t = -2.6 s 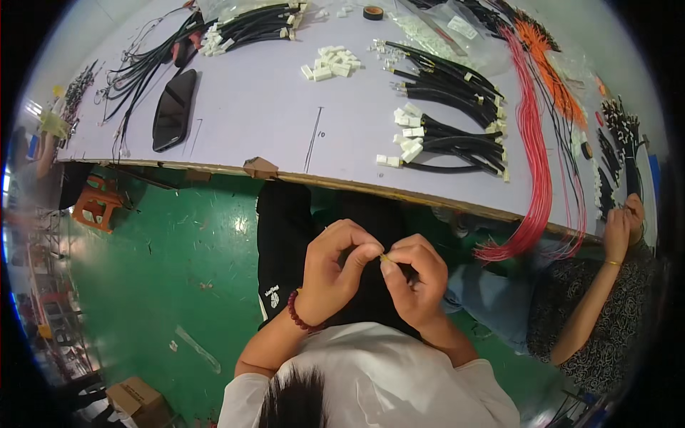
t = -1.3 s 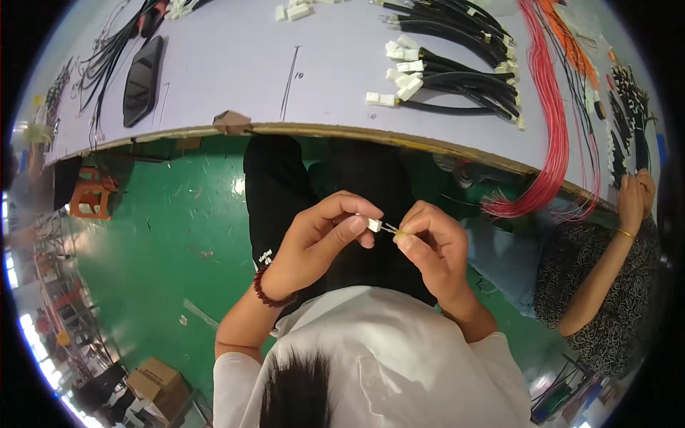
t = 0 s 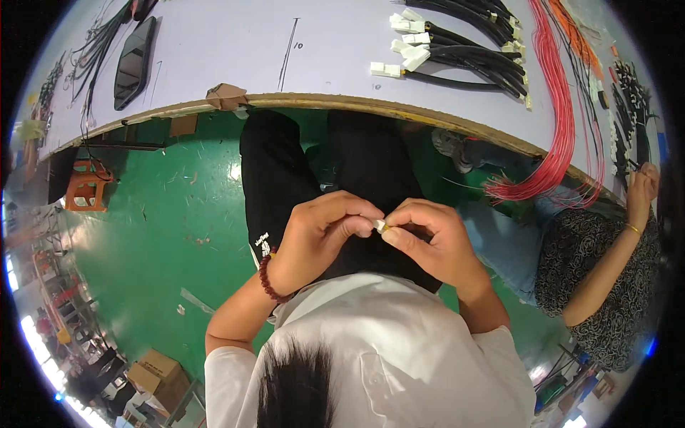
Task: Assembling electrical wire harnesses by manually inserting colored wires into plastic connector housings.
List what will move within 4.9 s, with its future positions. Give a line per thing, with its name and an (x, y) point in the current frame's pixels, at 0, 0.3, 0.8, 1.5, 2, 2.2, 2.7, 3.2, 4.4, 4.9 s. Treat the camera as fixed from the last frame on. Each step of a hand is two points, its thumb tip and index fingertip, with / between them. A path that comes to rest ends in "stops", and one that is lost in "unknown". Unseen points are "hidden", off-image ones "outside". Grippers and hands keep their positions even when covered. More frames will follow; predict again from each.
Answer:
short black sleeved cable: (417, 232) (418, 226) (410, 226) (399, 203) (414, 189) (402, 191) (401, 189) (377, 191) (387, 188) (385, 193)
white plastic connector housing: (379, 225) (376, 221) (377, 216) (373, 192) (379, 180) (373, 184) (356, 183) (340, 191) (341, 191) (357, 197)
left hand: (367, 224)/(375, 217) (365, 221)/(372, 213) (366, 219)/(375, 210) (364, 198)/(371, 187) (359, 184)/(367, 174) (355, 190)/(362, 179) (345, 181)/(358, 171) (323, 192)/(333, 182) (331, 193)/(336, 183) (334, 188)/(347, 180)
right hand: (390, 234)/(391, 231) (392, 228)/(391, 223) (390, 219)/(393, 215) (383, 197)/(385, 187) (385, 182)/(387, 179) (384, 185)/(385, 179) (376, 184)/(367, 162) outside outside (350, 216)/(351, 195)

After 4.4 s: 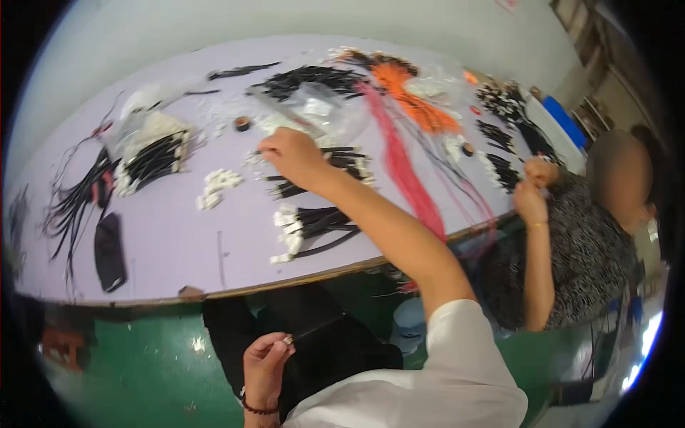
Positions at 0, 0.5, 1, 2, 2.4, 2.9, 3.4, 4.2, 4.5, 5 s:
short black sleeved cable: (318, 326) (316, 330) (319, 334) (320, 335) (327, 336) (348, 207) (333, 206) hidden hidden hidden
white plastic connector housing: (288, 339) (301, 340) (300, 343) (300, 348) (308, 348) (311, 210) (296, 215) hidden hidden hidden
short black sleeved cable: hidden hidden hidden hidden hidden hidden (310, 170) (330, 268) (339, 308) (338, 333)
left hand: (279, 342)/(281, 335) (281, 338)/(288, 331) (292, 348)/(300, 347) (285, 353)/(286, 344) (297, 354)/(297, 348) (273, 334)/(274, 321) (214, 247)/(215, 236) (299, 311)/(275, 287) (305, 335)/(288, 323) (307, 341)/(306, 333)
right hand: (266, 155)/(265, 152) (295, 353)/(290, 339) (301, 353)/(291, 342) (300, 352)/(292, 339) (306, 355)/(300, 343) (324, 217)/(320, 204) (286, 175)/(283, 168) (317, 280)/(305, 280) (325, 317)/(315, 320) (326, 342)/(319, 333)

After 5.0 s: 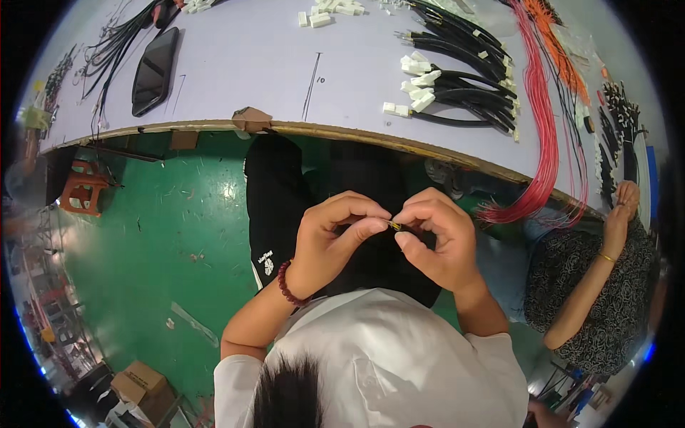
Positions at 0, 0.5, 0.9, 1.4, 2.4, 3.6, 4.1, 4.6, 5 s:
short black sleeved cable: (423, 232) (418, 229) (411, 230) (396, 224) (385, 222) (401, 208) (439, 173) (434, 176) (424, 187)
white plastic connector housing: hidden hidden hidden hidden hidden hidden hidden (319, 23) (349, 128)
left hand: (379, 227)/(383, 216) (383, 224)/(385, 219) (375, 219)/(379, 212) (371, 211)/(378, 207) (356, 206)/(357, 208) (361, 192)/(359, 192) (321, 42)/(323, 20) (317, 36)/(326, 28) (345, 141)/(350, 120)
right hand: (403, 238)/(402, 223) (395, 231)/(397, 224) (391, 225)/(394, 216) (394, 215)/(389, 209) (372, 219)/(378, 213) (379, 209)/(381, 201) (415, 161)/(416, 164) (414, 163)/(412, 166) (405, 176)/(404, 177)

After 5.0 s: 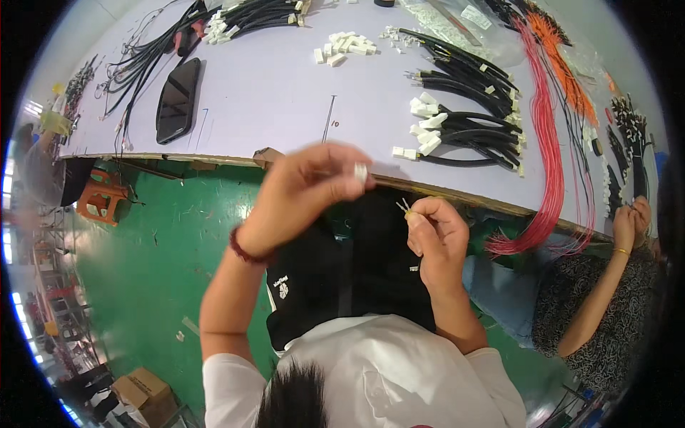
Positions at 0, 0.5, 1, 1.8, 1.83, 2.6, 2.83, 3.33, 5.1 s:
short black sleeved cable: (430, 225) (415, 251) (419, 258) (418, 263) (418, 263) (420, 257) (416, 252) (415, 248) (390, 292)
white plastic connector housing: (361, 172) (366, 229) (368, 235) (367, 243) (367, 243) (378, 251) (371, 244) (374, 239) (377, 256)
left hand: (357, 184)/(362, 164) (358, 231)/(367, 212) (364, 238)/(362, 218) (370, 253)/(363, 223) (370, 255)/(365, 225) (378, 260)/(380, 248) (371, 252)/(371, 240) (373, 246)/(375, 237) (373, 254)/(382, 259)
right hand: (413, 215)/(412, 216) (394, 245)/(397, 247) (398, 253)/(401, 254) (397, 257)/(402, 257) (397, 257)/(401, 257) (395, 255)/(399, 256) (391, 252)/(393, 247) (390, 244)/(394, 235) (382, 269)/(387, 259)

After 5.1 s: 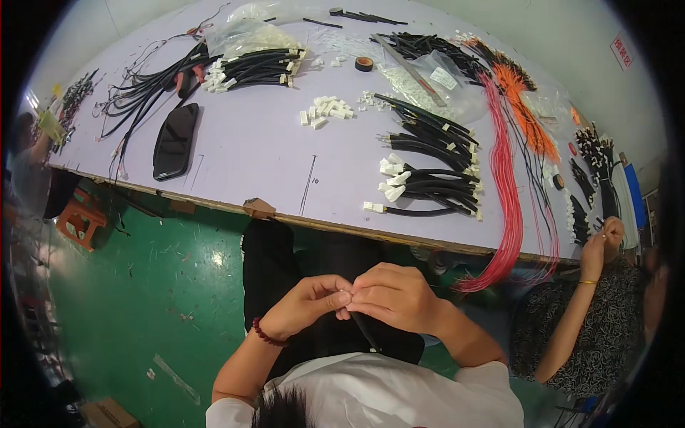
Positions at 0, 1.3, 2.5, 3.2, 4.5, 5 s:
short black sleeved cable: (363, 326) (368, 309) (389, 297) (440, 203) (437, 194) (437, 194)
white plastic connector housing: (350, 296) (351, 293) (358, 296) (403, 196) (392, 194) (392, 194)
short black sleeved cable: hidden hidden hidden hidden (427, 208) (420, 277)
left hand: (347, 295)/(355, 299) (342, 286)/(354, 286) (353, 299)/(353, 291) (335, 267)/(339, 256) (348, 235)/(352, 211) (352, 297)/(332, 272)
right hand: (355, 306)/(359, 296) (360, 295)/(361, 281) (360, 305)/(365, 290) (415, 208)/(420, 190) (414, 217)/(407, 206) (393, 277)/(388, 296)

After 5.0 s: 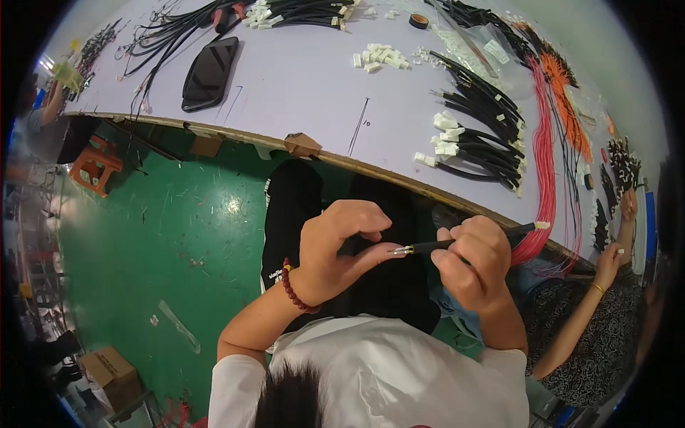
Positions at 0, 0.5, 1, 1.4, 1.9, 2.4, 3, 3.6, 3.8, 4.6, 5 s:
short black sleeved cable: (471, 239) (462, 241) (427, 250) (429, 246) (466, 215) (464, 215) (459, 227) (439, 249) (438, 250) (437, 253) (435, 254)
white plastic connector housing: hidden hidden hidden hidden hidden hidden (394, 196) (389, 225) (391, 230) (401, 239) (401, 241)
left hand: (394, 251)/(384, 219) (400, 267)/(396, 250) (381, 232)/(377, 232) (390, 231)/(383, 232) (391, 89)/(391, 71) (383, 75)/(381, 66) (383, 178)/(402, 184) (376, 211)/(393, 220) (380, 215)/(393, 226) (391, 231)/(394, 234) (392, 234)/(397, 237)
right hand: (441, 235)/(439, 253) (435, 243)/(437, 257) (417, 256)/(422, 244) (401, 246)/(406, 238) (443, 206)/(446, 208) (441, 206)/(442, 210) (436, 220)/(437, 222) (415, 244)/(417, 247) (414, 247)/(416, 248) stops

